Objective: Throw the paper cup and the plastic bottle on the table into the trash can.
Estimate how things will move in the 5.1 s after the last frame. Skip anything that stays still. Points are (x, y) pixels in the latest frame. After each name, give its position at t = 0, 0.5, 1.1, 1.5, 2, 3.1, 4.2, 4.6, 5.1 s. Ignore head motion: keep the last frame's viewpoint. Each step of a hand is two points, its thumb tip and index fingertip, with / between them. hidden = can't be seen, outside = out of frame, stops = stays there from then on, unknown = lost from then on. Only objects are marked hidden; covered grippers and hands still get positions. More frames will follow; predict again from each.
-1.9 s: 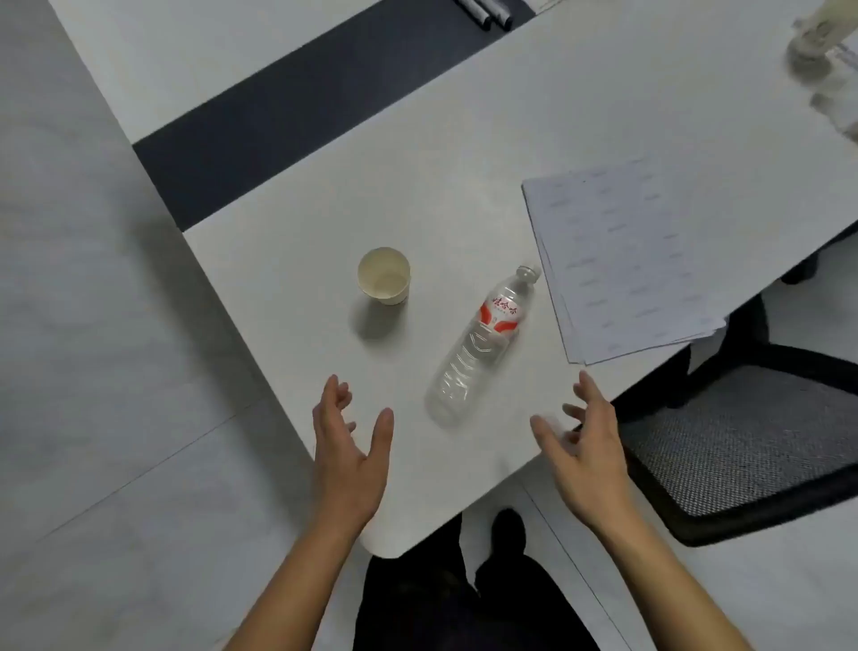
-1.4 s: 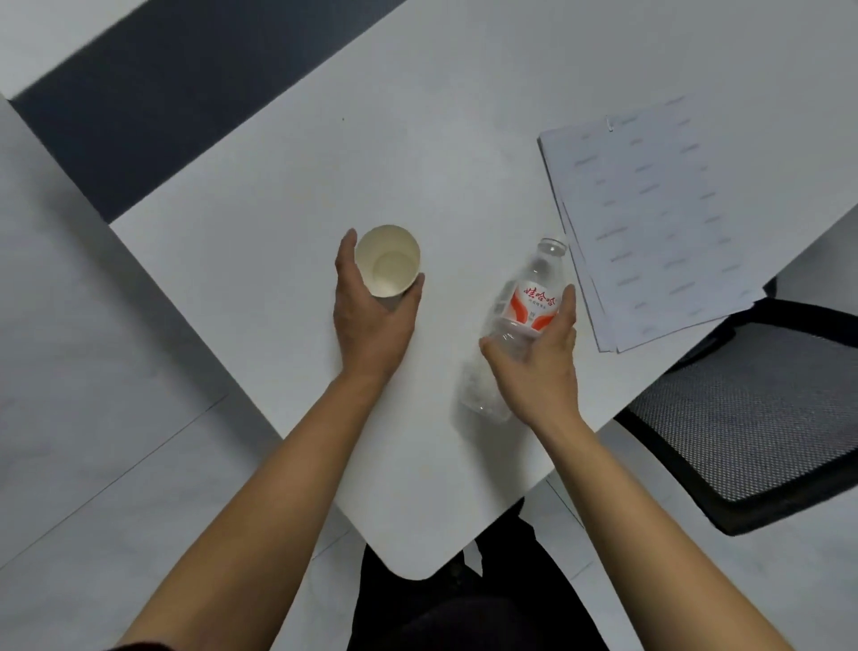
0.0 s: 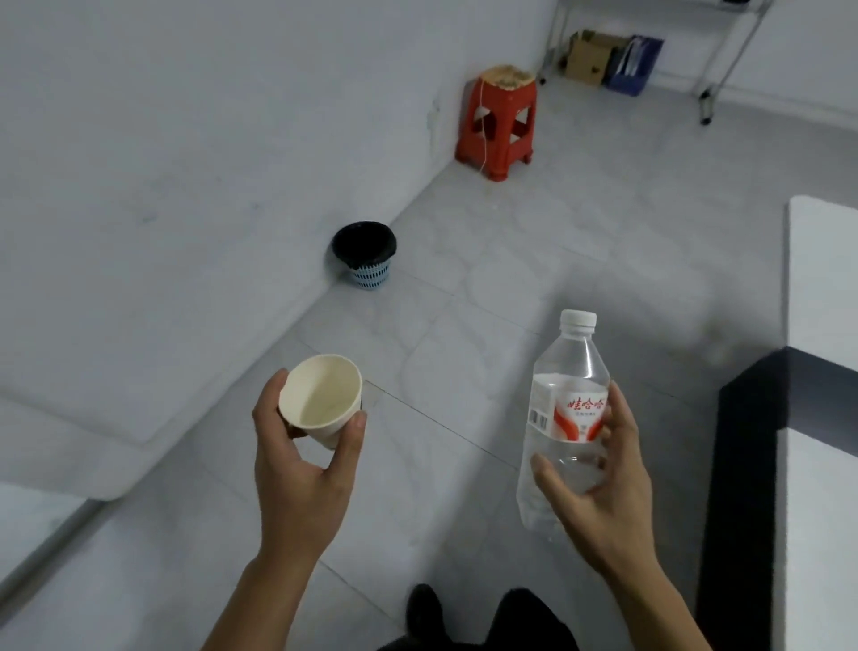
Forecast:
white paper cup: (322, 397) (322, 171) (293, 105) (332, 169) (353, 240) hidden hidden hidden hidden
clear plastic bottle with red label: (564, 423) (457, 202) (374, 111) (376, 165) (373, 235) hidden hidden hidden hidden
left hand: (366, 423)/(297, 372) (343, 192)/(300, 169) (309, 120)/(283, 99) (341, 174)/(324, 166) (358, 241)/(343, 240) (345, 91)/(354, 83) (442, 565)/(493, 574) outside unknown
right hand: (528, 464)/(594, 388) (442, 225)/(477, 176) (364, 127)/(391, 88) (366, 169)/(386, 159) (368, 243)/(387, 236) (385, 130)/(408, 126) outside unknown

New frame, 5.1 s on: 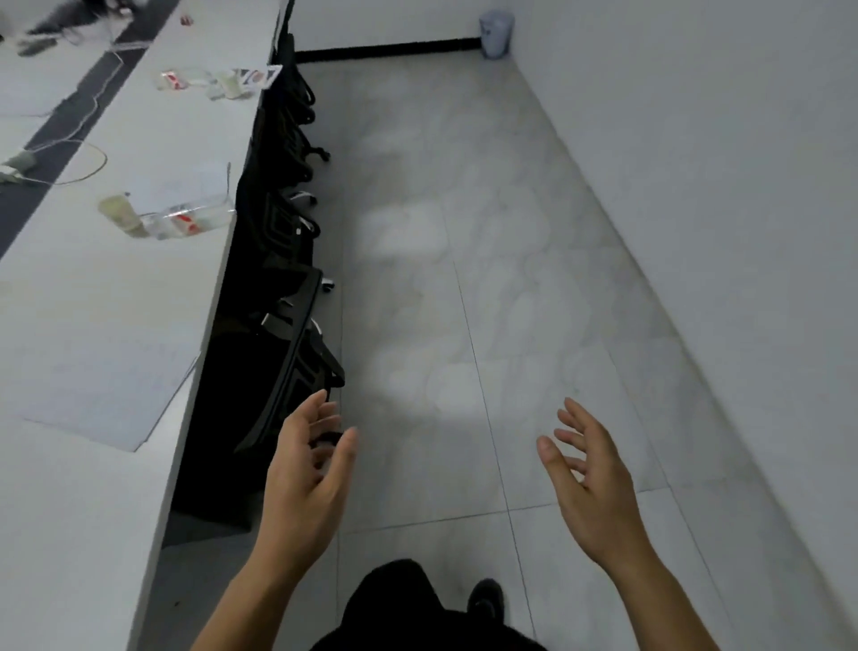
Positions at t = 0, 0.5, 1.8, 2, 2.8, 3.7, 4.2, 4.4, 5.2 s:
white paper cup: (121, 213) (121, 213) (121, 213) (121, 213) (97, 158) (388, 145) (499, 261) (488, 350) hidden
clear plastic bottle with red label: (185, 220) (185, 220) (185, 220) (186, 220) (171, 128) (304, 147) (354, 265) (331, 334) outside
left hand: (352, 435)/(326, 390) (354, 220)/(330, 208) (174, 189)/(152, 200) (150, 194)/(113, 211) (110, 142)/(63, 148) (374, 120)/(389, 126) (474, 227)/(508, 250) (456, 314)/(494, 340) unknown
right hand: (546, 442)/(562, 399) (471, 199)/(475, 189) (189, 173)/(176, 169) (187, 200)/(178, 194) (170, 122)/(164, 118) (331, 130)/(303, 115) (393, 231)/(361, 238) (376, 298)/(338, 310) outside

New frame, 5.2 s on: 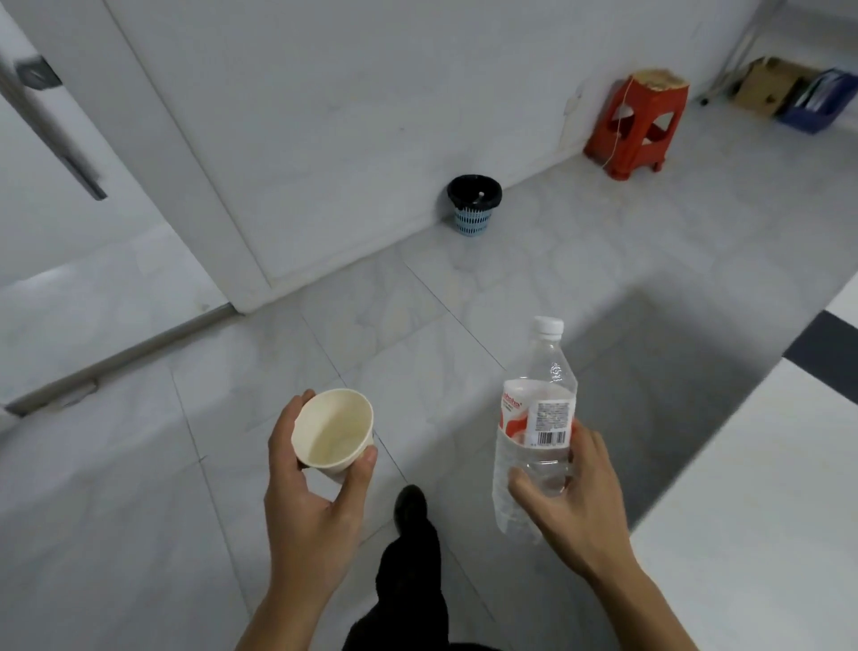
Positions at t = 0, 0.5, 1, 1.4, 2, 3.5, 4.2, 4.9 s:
white paper cup: (334, 432) (403, 164) (441, 58) (451, 55) (460, 162) hidden hidden hidden
clear plastic bottle with red label: (535, 427) (524, 173) (533, 55) (513, 47) (494, 154) hidden hidden hidden
left hand: (378, 461)/(316, 399) (421, 170)/(396, 140) (456, 63)/(436, 40) (461, 56)/(447, 41) (467, 161)/(454, 158) (505, 30)/(514, 15) (499, 127)/(525, 118) (576, 426)/(633, 459)
right hand: (518, 481)/(534, 426) (507, 202)/(525, 196) (523, 70)/(537, 72) (505, 58)/(519, 63) (485, 161)/(497, 165) (528, 42)/(544, 44) (435, 159)/(437, 178) (407, 469)/(393, 537)

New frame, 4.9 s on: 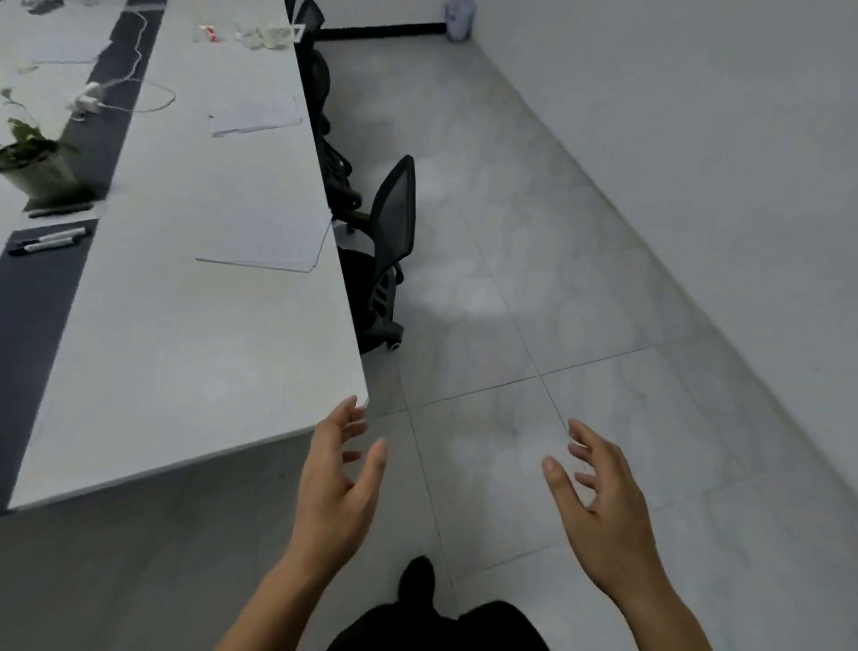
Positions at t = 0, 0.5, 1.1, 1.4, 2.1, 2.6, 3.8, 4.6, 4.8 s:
white paper cup: (272, 38) (272, 38) (272, 38) (272, 38) (272, 38) (272, 38) outside outside outside
clear plastic bottle with red label: (219, 34) (219, 34) (219, 34) (219, 34) (219, 34) (219, 34) (226, 18) outside outside
left hand: (381, 443)/(357, 397) (487, 199)/(475, 174) (459, 80)/(445, 67) (440, 11)/(426, 2) outside outside outside outside outside
right hand: (553, 462)/(568, 421) (592, 211)/(598, 202) (523, 70)/(524, 61) (499, 20)/(499, 14) outside outside outside/(223, 10) outside outside

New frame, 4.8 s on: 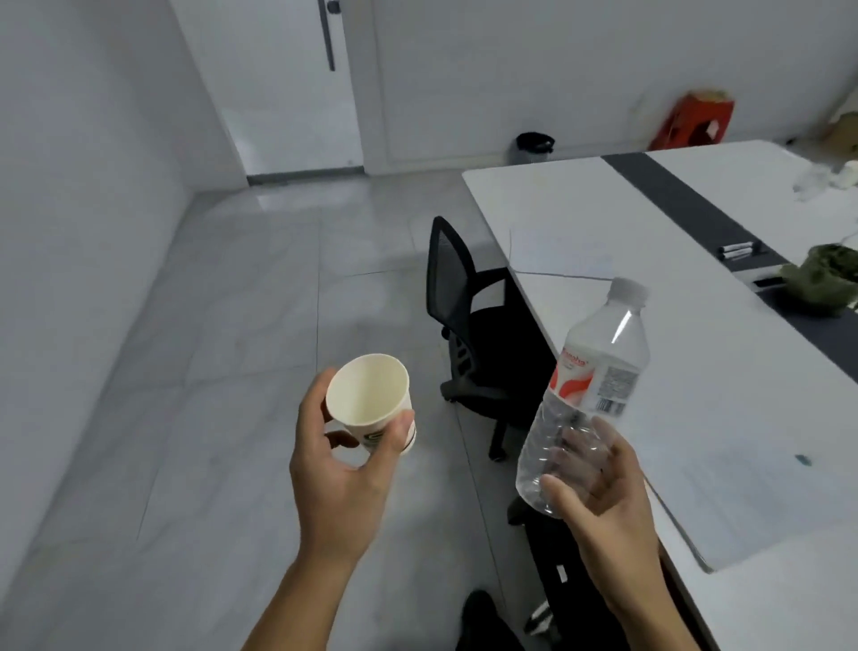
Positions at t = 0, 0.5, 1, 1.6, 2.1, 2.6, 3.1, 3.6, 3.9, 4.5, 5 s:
white paper cup: (373, 401) (319, 156) (317, 62) (400, 16) (449, 1) outside (535, 12) (543, 81) (529, 132) (528, 142) (528, 142)
clear plastic bottle with red label: (585, 396) (435, 159) (397, 79) (456, 34) (490, 12) (547, 12) (568, 11) (564, 82) (545, 131) (539, 118) (539, 118)
left hand: (406, 429)/(343, 371) (337, 154)/(301, 136) (325, 57)/(307, 49) (405, 14)/(395, 6) outside outside (539, 7)/(534, 3) (547, 76)/(542, 74) (536, 126)/(529, 127) (535, 94)/(533, 98) (559, 12)/(561, 12)
right hand: (544, 488)/(579, 422) (414, 202)/(432, 159) (373, 103)/(391, 81) (435, 47)/(453, 36) (474, 23)/(490, 13) (529, 24)/(545, 12) (554, 19)/(568, 15) (553, 82)/(564, 86) (538, 129)/(544, 136) (552, 100)/(557, 105) (580, 12)/(586, 16)

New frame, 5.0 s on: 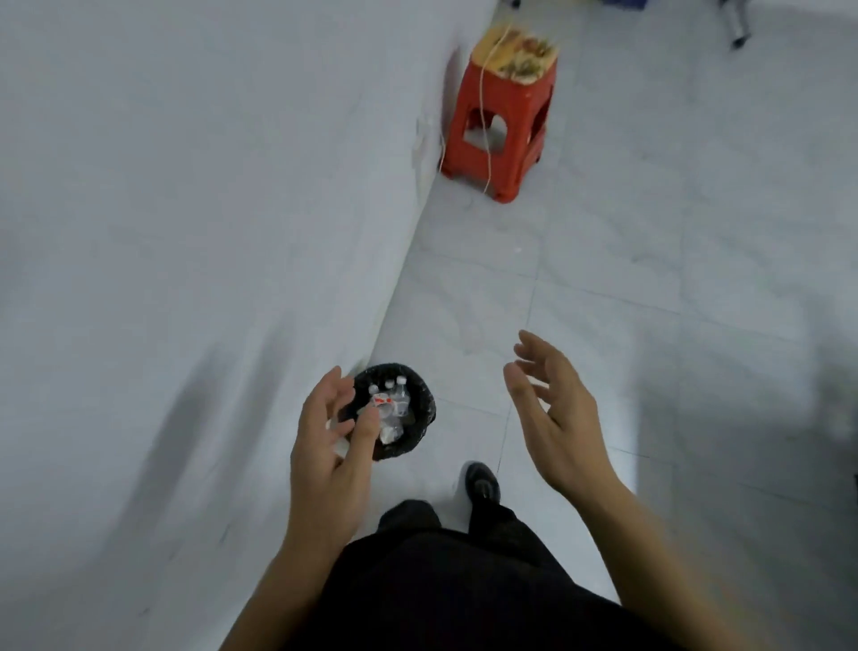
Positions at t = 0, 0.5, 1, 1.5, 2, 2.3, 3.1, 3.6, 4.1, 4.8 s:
left hand: (369, 409)/(343, 369) (530, 615)/(548, 561) outside unknown
right hand: (516, 369)/(519, 334) outside unknown

